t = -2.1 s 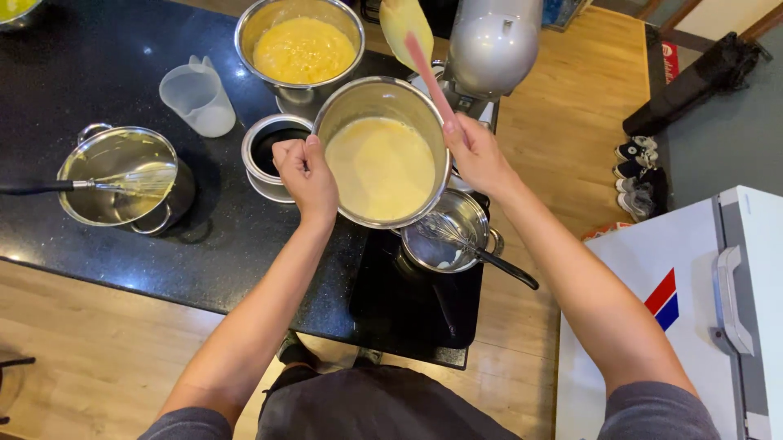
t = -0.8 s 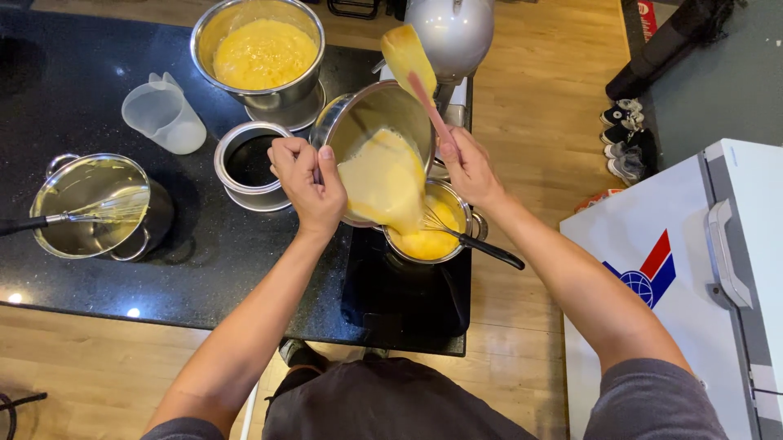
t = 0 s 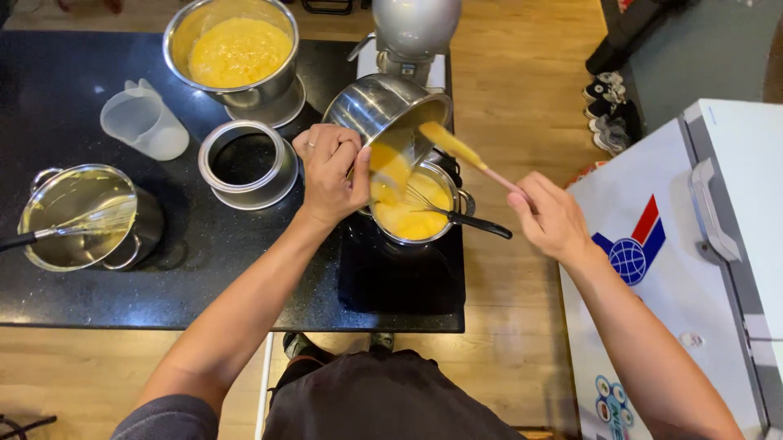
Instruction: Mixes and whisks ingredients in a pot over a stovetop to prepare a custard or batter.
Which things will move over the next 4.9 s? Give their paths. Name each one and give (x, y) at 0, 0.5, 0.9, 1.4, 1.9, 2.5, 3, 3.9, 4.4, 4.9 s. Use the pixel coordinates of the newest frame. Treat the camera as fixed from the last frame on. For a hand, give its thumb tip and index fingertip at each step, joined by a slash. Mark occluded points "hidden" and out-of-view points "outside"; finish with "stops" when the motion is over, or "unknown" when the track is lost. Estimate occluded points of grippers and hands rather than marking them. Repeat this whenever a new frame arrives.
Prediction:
steel mixing bowl: (384, 130) (424, 125) (407, 152) (391, 149) (397, 133) (407, 140) (412, 146) (398, 144) (399, 139) (391, 137)
pink-handled spatula: (480, 165) (487, 185) (442, 168) (428, 180) (453, 181) (460, 141) (456, 133) (404, 152) (418, 90) (432, 85)
left hand: (366, 148)/(357, 157) (404, 162)/(397, 161) (379, 121)/(355, 145) (370, 113)/(342, 139) (361, 102)/(337, 130) (385, 117)/(353, 141) (367, 108)/(341, 138) (349, 105)/(326, 130) (323, 96)/(320, 120) (308, 95)/(316, 119)
right hand: (513, 196)/(519, 197) (520, 223)/(531, 213) (490, 200)/(497, 194) (466, 201)/(474, 201) (492, 210)/(499, 210) (489, 160)/(497, 158) (490, 163)/(502, 168) (426, 145)/(435, 139) (457, 96)/(474, 83) (474, 101)/(491, 92)

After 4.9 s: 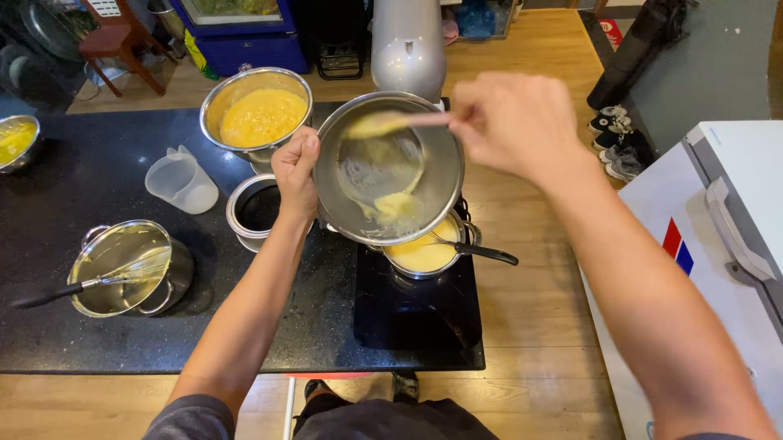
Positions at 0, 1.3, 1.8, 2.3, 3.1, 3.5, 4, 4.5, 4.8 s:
steel mixing bowl: (388, 169) (391, 172) (404, 169) (400, 186) (403, 179) (412, 171) (406, 172) (402, 169) (398, 172)
pink-handled spatula: (414, 120) (408, 176) (394, 189) (427, 132) (441, 133) (424, 175) (460, 138) (440, 185) (444, 169)
left hand: (314, 139)/(322, 159) (348, 145)/(330, 172) (380, 161)/(351, 184) (363, 153)/(341, 180) (375, 152)/(349, 176) (382, 154)/(357, 178) (382, 153)/(355, 178) (370, 145)/(348, 174) (369, 146)/(348, 174)
right hand: (450, 129)/(464, 120) (436, 186)/(432, 173) (414, 194)/(410, 187) (447, 142)/(459, 134) (463, 144)/(473, 137) (443, 177)/(451, 177) (480, 154)/(495, 150) (462, 200)/(471, 198) (474, 189)/(484, 190)

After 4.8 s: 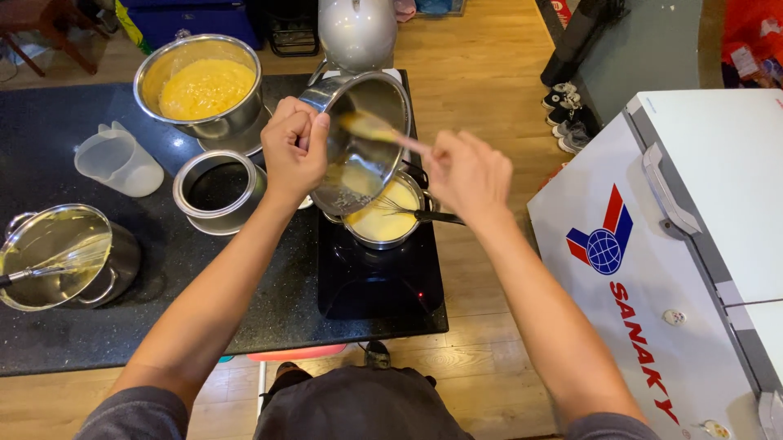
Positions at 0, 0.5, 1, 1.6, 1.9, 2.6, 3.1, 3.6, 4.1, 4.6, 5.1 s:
steel mixing bowl: (355, 142) (365, 139) (368, 135) (374, 139) (363, 127) (364, 137) (348, 136) (339, 147) (360, 134) (343, 148) (339, 146)
pink-handled spatula: (401, 139) (390, 186) (396, 185) (390, 165) (405, 200) (403, 198) (431, 200) (427, 206) (418, 219) (440, 205) (420, 217)
left hand: (323, 115)/(302, 145) (346, 136)/(315, 160) (351, 168)/(337, 179) (351, 157)/(326, 176) (351, 158)/(337, 167) (353, 167)/(342, 176) (328, 164)/(311, 176) (311, 170)/(293, 186) (339, 161)/(321, 183) (306, 138)/(288, 163) (299, 135)/(287, 164)
right hand: (431, 159)/(442, 159) (409, 206)/(418, 203) (417, 196)/(424, 190) (413, 178)/(402, 169) (432, 216)/(425, 203) (432, 222)/(421, 202) (459, 215)/(473, 215) (456, 219)/(474, 219) (441, 230)/(456, 226) (470, 221)/(482, 217) (444, 227)/(455, 222)

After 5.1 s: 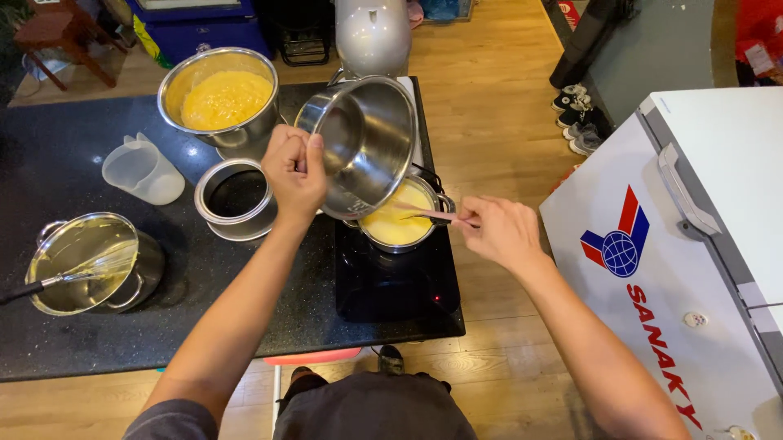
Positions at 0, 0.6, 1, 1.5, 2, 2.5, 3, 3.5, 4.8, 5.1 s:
steel mixing bowl: (355, 145) (386, 147) (381, 128) (387, 130) (379, 142) (376, 125) (366, 129) (345, 136) (247, 245) (267, 271)
pink-handled spatula: (434, 214) (410, 177) (431, 199) (415, 187) (431, 151) (422, 193) (428, 205) (445, 196) (427, 218) (410, 235)
left hand: (317, 135)/(306, 164) (348, 156)/(331, 179) (361, 154)/(349, 165) (358, 146)/(345, 162) (341, 134)/(326, 161) (359, 148)/(349, 162) (346, 138)/(333, 161) (315, 137)/(300, 167) (177, 249)/(196, 261) (210, 277)/(221, 300)
right hand: (458, 223)/(469, 218) (441, 188)/(445, 179) (464, 197)/(466, 193) (451, 188)/(453, 182) (464, 162)/(472, 163) (444, 192)/(456, 187) (464, 209)/(475, 204) (474, 204)/(488, 200) (438, 244)/(452, 248) (414, 259)/(423, 270)

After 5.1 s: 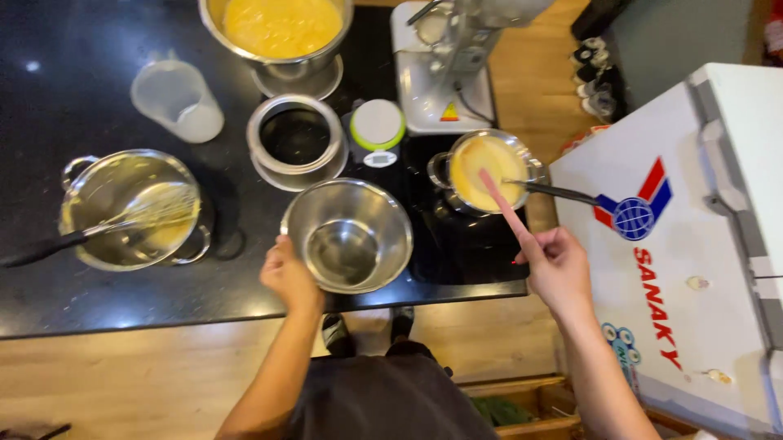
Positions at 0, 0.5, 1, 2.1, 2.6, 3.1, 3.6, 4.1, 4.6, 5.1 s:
steel mixing bowl: (346, 236) (345, 231) (350, 216) stops
pink-handled spatula: (504, 208) (339, 252) (326, 245) stops
black-handled whisk: (529, 186) (529, 186) (529, 186) (529, 186) (537, 170) (514, 171) (529, 173) (525, 164) (526, 162) (533, 164)
left hand: (280, 238)/(293, 263) (275, 235)/(295, 252) (215, 225)/(237, 243) (482, 284)/(458, 296) (486, 284)/(459, 298) (490, 287)/(455, 300) (485, 286)/(450, 297) (473, 241)/(454, 247) (430, 170)/(416, 160) (427, 169)/(418, 158)
right hand: (525, 236)/(531, 247) (332, 270)/(343, 258) (463, 266)/(486, 255) (558, 177)/(553, 166) (561, 137)/(543, 158) (520, 155)/(528, 172) (537, 157)/(550, 168) (531, 151)/(547, 162) (529, 146)/(542, 157) (533, 144)/(548, 158)

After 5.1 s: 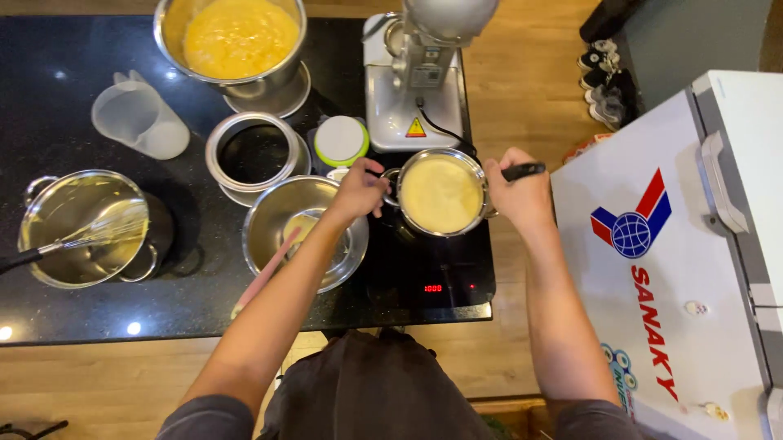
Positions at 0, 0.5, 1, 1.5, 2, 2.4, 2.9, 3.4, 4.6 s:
steel mixing bowl: (305, 233) (305, 233) (288, 244) (263, 267) stops
black-handled whisk: (492, 181) (495, 177) (502, 187) (489, 202) (480, 204) (499, 194) (494, 208) (497, 200) (491, 194)
green and white kitchen scale: (341, 144) (341, 144) (341, 144) (349, 137) (337, 93) (332, 54) (338, 67) stops
folded grey cloth: hidden hidden (332, 136) (332, 136) (332, 136) (332, 136) (341, 139) (358, 191) (367, 180)
left hand: (385, 181)/(378, 169) (388, 183)/(379, 174) (346, 176)/(334, 165) (363, 165)/(351, 109) (353, 126)/(344, 71) (341, 105)/(348, 90) (344, 160)/(341, 151) (392, 223)/(393, 209) (381, 230)/(395, 207)
right hand: (489, 160)/(505, 176) (496, 154)/(506, 171) (503, 171)/(512, 189) (489, 185)/(493, 199) (478, 189)/(485, 205) (504, 173)/(507, 195) (503, 192)/(511, 208) (505, 185)/(515, 201) (492, 180)/(509, 194)

